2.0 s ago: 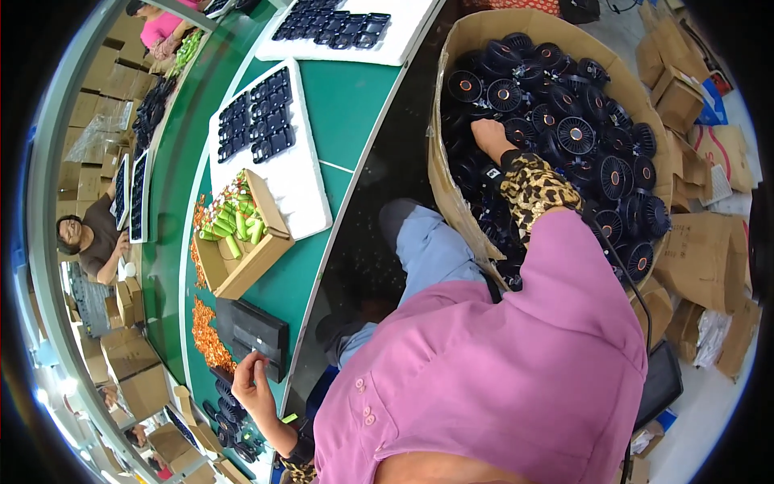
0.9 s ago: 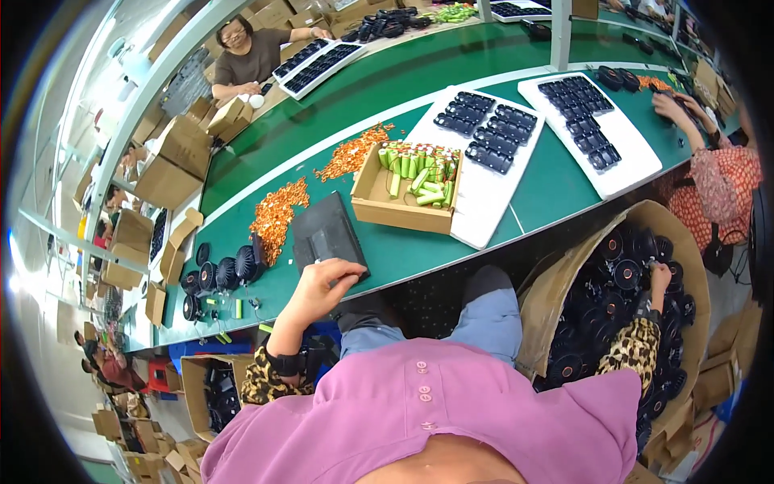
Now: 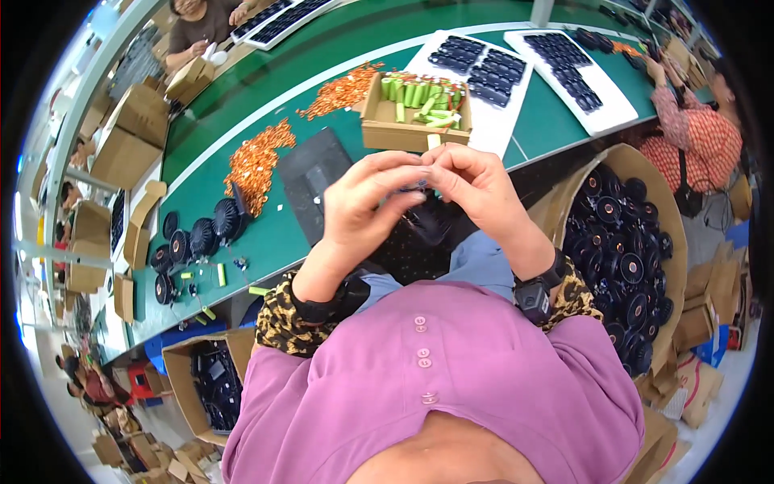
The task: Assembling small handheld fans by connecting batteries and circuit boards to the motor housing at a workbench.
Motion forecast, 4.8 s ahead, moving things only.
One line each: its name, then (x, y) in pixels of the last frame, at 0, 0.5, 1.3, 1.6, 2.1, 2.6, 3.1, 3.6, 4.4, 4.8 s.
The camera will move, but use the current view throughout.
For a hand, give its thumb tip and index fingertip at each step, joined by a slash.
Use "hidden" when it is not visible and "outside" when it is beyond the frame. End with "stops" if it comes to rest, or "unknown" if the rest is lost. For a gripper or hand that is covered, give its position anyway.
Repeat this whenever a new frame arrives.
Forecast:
black round fan head with wired circuit board: (428, 218) (373, 229) (357, 215) (343, 213) (342, 208) (349, 204) (365, 217) (327, 235) (267, 214) (266, 213)
green battery with lead: (434, 143) (399, 188) (392, 184) (379, 191) (393, 201) (403, 219) (413, 223) (387, 231) (305, 279) (305, 279)
left hand: (419, 193)/(430, 172) (377, 178)/(374, 171) (356, 172)/(358, 132) (342, 168)/(346, 156) (356, 174)/(355, 166) (351, 181)/(351, 159) (353, 181)/(358, 159) (309, 224)/(301, 204) (263, 219)/(243, 204) (269, 218)/(247, 200)
right hand: (434, 172)/(438, 185) (393, 212)/(417, 209) (389, 154)/(379, 157) (369, 163)/(361, 169) (364, 179)/(361, 178) (360, 175)/(360, 197) (370, 169)/(364, 193) (324, 198)/(327, 218) (427, 88)/(427, 79) (415, 64)/(417, 60)

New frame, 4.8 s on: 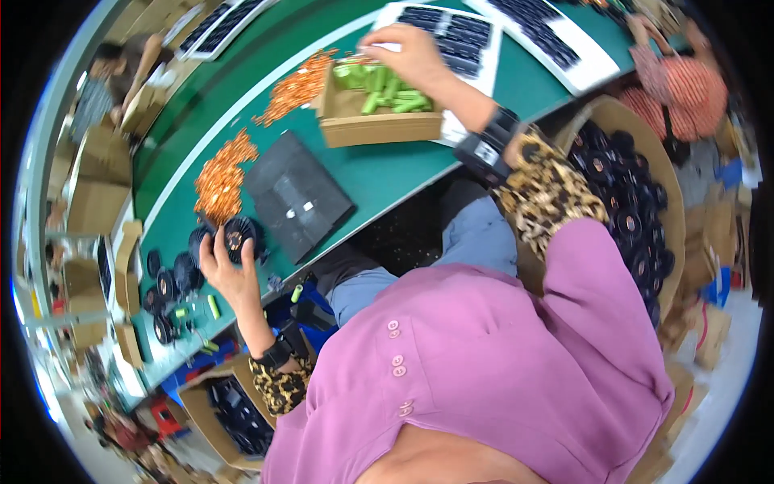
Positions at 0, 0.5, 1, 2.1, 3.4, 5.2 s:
black round fan head with wired circuit board: hidden hidden hidden (516, 154) (348, 234) (296, 277)
green battery with lead: hidden (609, 177) (624, 191) (527, 185) (381, 221) (371, 241)
left hand: (244, 245)/(218, 232) (247, 214)/(233, 202) (359, 185)/(366, 172) (486, 209)/(522, 204) (346, 187)/(350, 165) (363, 199)/(371, 181)
right hand: (365, 46)/(366, 41) (614, 143)/(607, 141) (629, 185)/(629, 172) (542, 148)/(544, 159) (376, 179)/(372, 185) (379, 188)/(381, 197)

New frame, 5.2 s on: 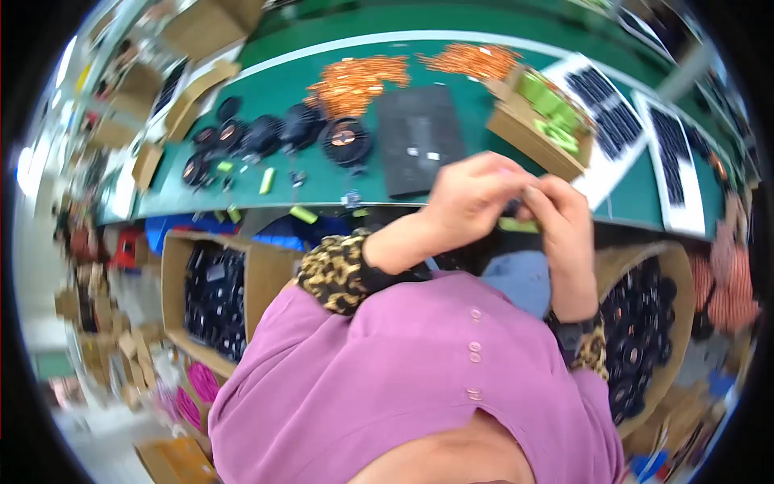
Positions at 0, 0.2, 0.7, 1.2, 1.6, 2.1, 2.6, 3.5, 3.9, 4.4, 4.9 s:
black round fan head with wired circuit board: (508, 208) (499, 193) (236, 134) (155, 173) hidden hidden hidden (195, 157) stops
green battery with lead: (518, 225) (525, 219) (285, 235) hidden hidden hidden hidden (199, 201) stops
black round fan head with wired circuit board: hidden hidden hidden hidden (633, 356) (626, 359) (641, 240) (482, 204) (491, 187) (496, 196) (496, 196)
green battery with lead: hidden hidden hidden hidden hidden hidden hidden (565, 128) (525, 203) (522, 207) (515, 213)
left hand: (511, 189)/(531, 183) (494, 156)/(488, 128) (249, 154)/(255, 136) (282, 81)/(284, 72) (271, 73)/(273, 62) (261, 73)/(271, 59) (565, 246)/(570, 228) (482, 162)/(493, 144) (485, 151)/(496, 125) (493, 162)/(502, 144) (487, 165)/(502, 154)
right hand: (526, 191)/(521, 198) (540, 170)/(539, 175) (352, 240)/(330, 223) (502, 256)/(500, 244) (619, 363)/(624, 361) (609, 383)/(635, 375) (619, 262)/(669, 220) (578, 115)/(572, 114) (527, 156)/(514, 156) (512, 162)/(501, 174) (505, 165)/(500, 177)

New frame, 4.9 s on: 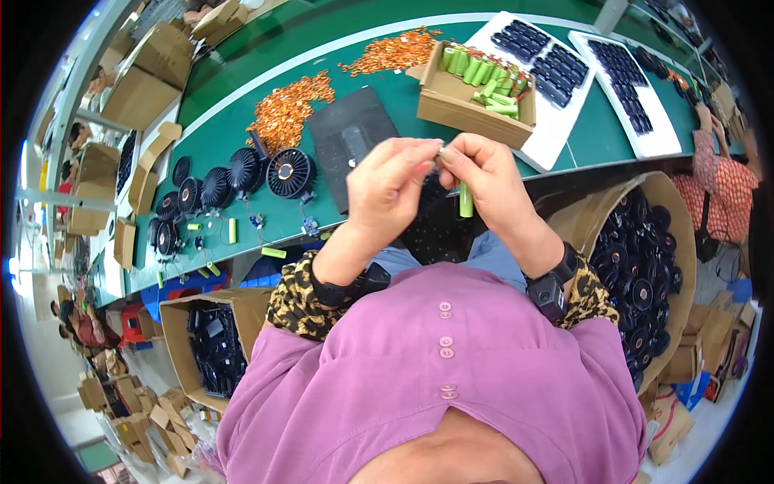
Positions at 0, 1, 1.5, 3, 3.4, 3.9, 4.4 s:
black round fan head with wired circuit board: (429, 194) (163, 193) (128, 243) hidden (142, 232) stops
green battery with lead: (466, 200) (234, 253) hidden hidden hidden hidden hidden
black round fan head with wired circuit board: hidden hidden hidden (557, 231) (427, 211) (441, 191) (435, 197)
green battery with lead: hidden hidden hidden hidden hidden (508, 101) (485, 106)
left hand: (424, 159)/(435, 144) (150, 228)/(149, 209) (181, 132)/(183, 124) (528, 203)/(539, 183) (446, 184)/(459, 163) (423, 154)/(433, 129) (424, 145)/(431, 120)
right hand: (443, 154)/(441, 167) (271, 259)/(239, 247) (469, 242)/(465, 230) (564, 254)/(576, 216) (529, 113)/(530, 96) (523, 81)/(524, 80) (513, 86)/(504, 71)

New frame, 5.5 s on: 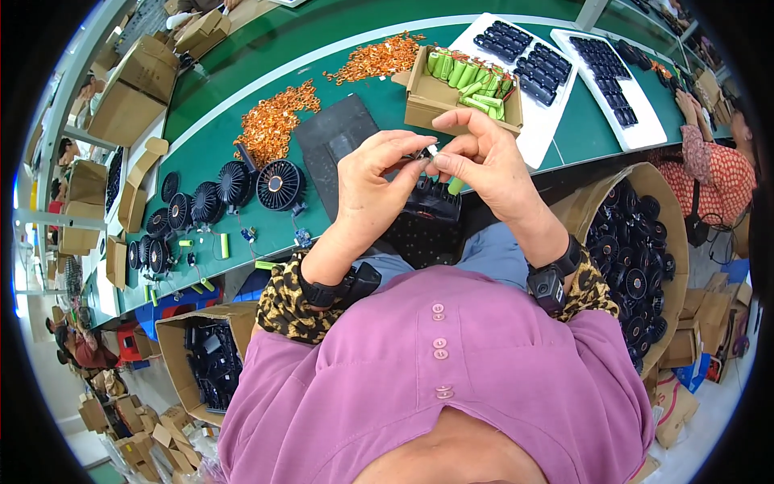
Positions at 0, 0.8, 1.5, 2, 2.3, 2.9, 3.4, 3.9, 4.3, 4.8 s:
black round fan head with wired circuit board: (433, 200) (431, 199) (133, 160) (167, 165) hidden hidden hidden hidden (171, 190) (171, 190)
green battery with lead: (457, 183) (474, 181) (254, 190) (198, 172) (195, 178) stops
black round fan head with wired circuit board: hidden hidden hidden hidden hidden hidden (658, 299) (658, 299) (635, 285) (662, 221)
green battery with lead: hidden hidden hidden hidden (472, 85) (538, 201) (563, 280) (624, 302) (629, 288) (635, 262)
left hand: (419, 164)/(429, 142) (419, 158)/(409, 127) (182, 124)/(198, 118) (179, 162)/(175, 156) (173, 139)/(162, 140) (538, 164)/(535, 144) (566, 257)/(586, 229) (559, 259)/(579, 237) (519, 243)/(529, 231) (561, 253)/(569, 193)
right hand: (438, 160)/(436, 128) (449, 146)/(447, 107) (259, 181)/(233, 146) (482, 95)/(472, 80) (480, 70)/(474, 66) (550, 166)/(555, 161) (579, 271)/(582, 251) (641, 275)/(636, 276) (624, 284)/(636, 293) (651, 222)/(660, 205)

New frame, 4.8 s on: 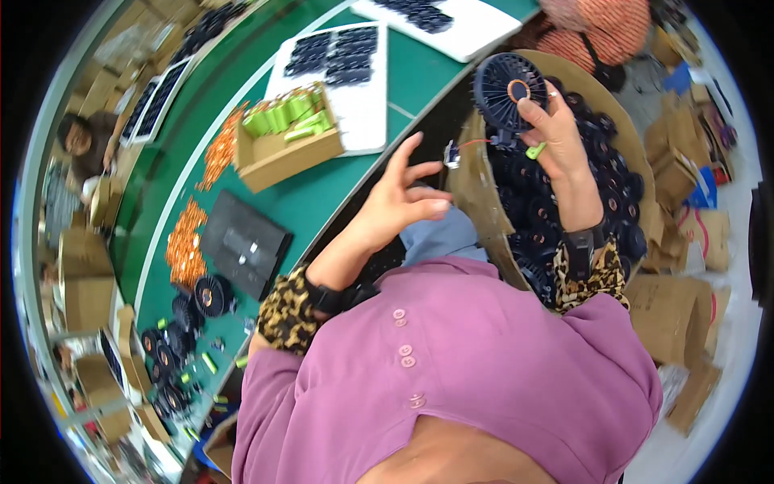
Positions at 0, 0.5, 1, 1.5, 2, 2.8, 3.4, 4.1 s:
black round fan head with wired circuit board: (509, 91) (249, 212) (241, 252) (253, 234) (254, 239) (250, 229) (204, 283) (138, 286)
green battery with lead: (535, 150) (380, 201) (361, 203) (339, 204) (313, 207) (316, 216) (268, 245) (142, 250)
left hand: (436, 203)/(416, 142) (281, 194)/(269, 174) (273, 195)/(272, 187) (269, 197)/(254, 166) (266, 195)/(267, 178) (272, 196)/(271, 181) (303, 251)/(263, 186) (137, 285)/(127, 268)
right hand: (515, 100)/(522, 77) (344, 168)/(338, 183) (279, 202)/(292, 205) (280, 182)/(290, 200) (278, 188)/(286, 210) (283, 185)/(290, 209) (228, 194)/(245, 222) (574, 209)/(575, 193)

